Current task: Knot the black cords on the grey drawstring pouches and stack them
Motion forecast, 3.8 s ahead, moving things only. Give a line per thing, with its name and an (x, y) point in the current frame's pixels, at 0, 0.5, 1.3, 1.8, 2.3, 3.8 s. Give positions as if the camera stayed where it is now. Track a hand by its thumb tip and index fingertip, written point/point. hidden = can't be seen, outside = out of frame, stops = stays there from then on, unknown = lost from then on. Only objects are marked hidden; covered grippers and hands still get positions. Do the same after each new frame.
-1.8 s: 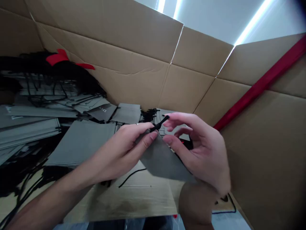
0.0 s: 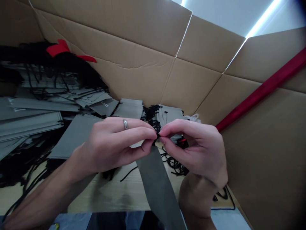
grey INTEX drawstring pouch with black cord: (158, 185) (161, 188) (160, 167) (168, 186) (157, 174) (157, 168)
left hand: (151, 137)/(156, 141) (148, 137)/(153, 141) (151, 137)/(151, 142) (149, 139)/(150, 142) (152, 134)/(152, 136) (150, 131)/(150, 137)
right hand: (162, 137)/(162, 141) (159, 140)/(157, 143) (162, 137)/(158, 139) (160, 142)/(164, 145) (161, 134)/(156, 133) (160, 132)/(157, 138)

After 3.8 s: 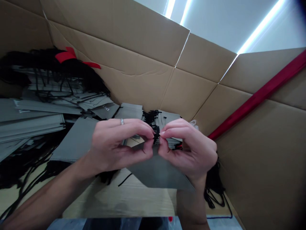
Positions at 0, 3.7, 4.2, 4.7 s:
grey INTEX drawstring pouch with black cord: (158, 169) (145, 180) (168, 187) (158, 186)
left hand: (151, 136)/(152, 141) (152, 139)/(159, 139) unknown
right hand: (160, 137)/(159, 141) (165, 133)/(168, 135) (164, 137)/(167, 139) (165, 135)/(167, 137)

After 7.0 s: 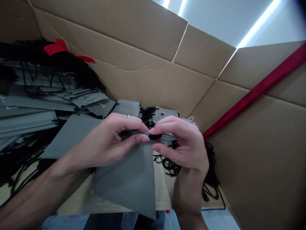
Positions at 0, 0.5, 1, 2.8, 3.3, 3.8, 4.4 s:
grey INTEX drawstring pouch with black cord: (127, 176) (120, 183) (112, 188) (110, 189) (109, 189) (116, 191) (123, 188)
left hand: (151, 137)/(149, 143) (150, 141)/(149, 149) (144, 145)/(143, 154) (140, 150)/(139, 158) (140, 149)/(130, 159) (150, 153)/(135, 165) (144, 148)/(119, 157)
right hand: (150, 149)/(152, 136) (155, 144)/(153, 143) (157, 145)/(155, 144) (151, 147)/(151, 148) (145, 157)/(144, 139) (152, 145)/(151, 145) (151, 142)/(148, 140)

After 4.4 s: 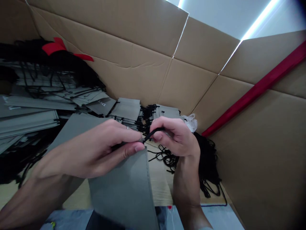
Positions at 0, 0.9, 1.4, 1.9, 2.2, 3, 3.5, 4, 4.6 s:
grey INTEX drawstring pouch with black cord: (122, 185) (131, 176) (137, 148) (128, 162) (106, 186) (122, 168) (125, 189) (108, 167) (136, 152)
left hand: (142, 146)/(118, 155) (145, 149)/(124, 158) (141, 129)/(132, 140) (140, 130)/(132, 144) (139, 147)/(124, 160) (136, 136)/(127, 149) (138, 159)/(126, 171) unknown
right hand: (150, 139)/(148, 137) (156, 125)/(149, 131) (151, 127)/(146, 124) (152, 135)/(155, 131) (153, 146)/(158, 140) (156, 121)/(147, 122) (151, 135)/(140, 130) (148, 127)/(145, 129) (143, 132)/(162, 114)

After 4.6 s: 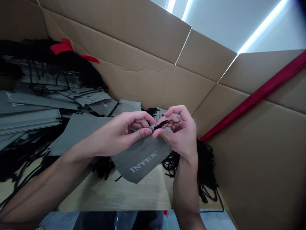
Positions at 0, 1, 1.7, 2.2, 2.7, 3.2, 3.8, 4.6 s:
grey INTEX drawstring pouch with black cord: (141, 153) (150, 149) (154, 148) (148, 161) (152, 153) (147, 175) (156, 148) (155, 150)
left hand: (157, 133)/(158, 130) (156, 129)/(158, 129) (149, 135)/(151, 136) (147, 136)/(148, 139) (147, 136)/(150, 134) (150, 137)/(150, 140) (152, 139)/(154, 140) (151, 138)/(153, 136)
right hand: (149, 134)/(166, 118) (161, 130)/(158, 131) (157, 134)/(154, 134) (156, 139)/(154, 138) (157, 132)/(154, 132) (160, 137)/(159, 139) (161, 134)/(158, 138) (161, 134)/(159, 135)

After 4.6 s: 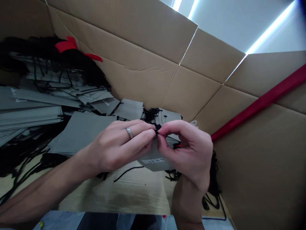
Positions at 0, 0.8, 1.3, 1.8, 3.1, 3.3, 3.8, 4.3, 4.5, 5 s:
grey INTEX drawstring pouch with black cord: (155, 154) (148, 155) (130, 176) (122, 178) (126, 160) (119, 169) (125, 160) (124, 166) (126, 165) (118, 198)
left hand: (151, 140)/(154, 139) (156, 139)/(151, 148) (149, 145)/(143, 159) unknown
right hand: (162, 136)/(159, 138) (167, 137)/(169, 132) (156, 151)/(159, 149) (154, 158)/(157, 145) (156, 139)/(155, 136) (155, 137)/(155, 136) (159, 134)/(157, 136) (154, 145)/(151, 131) (154, 144)/(153, 139) (154, 159)/(160, 156)

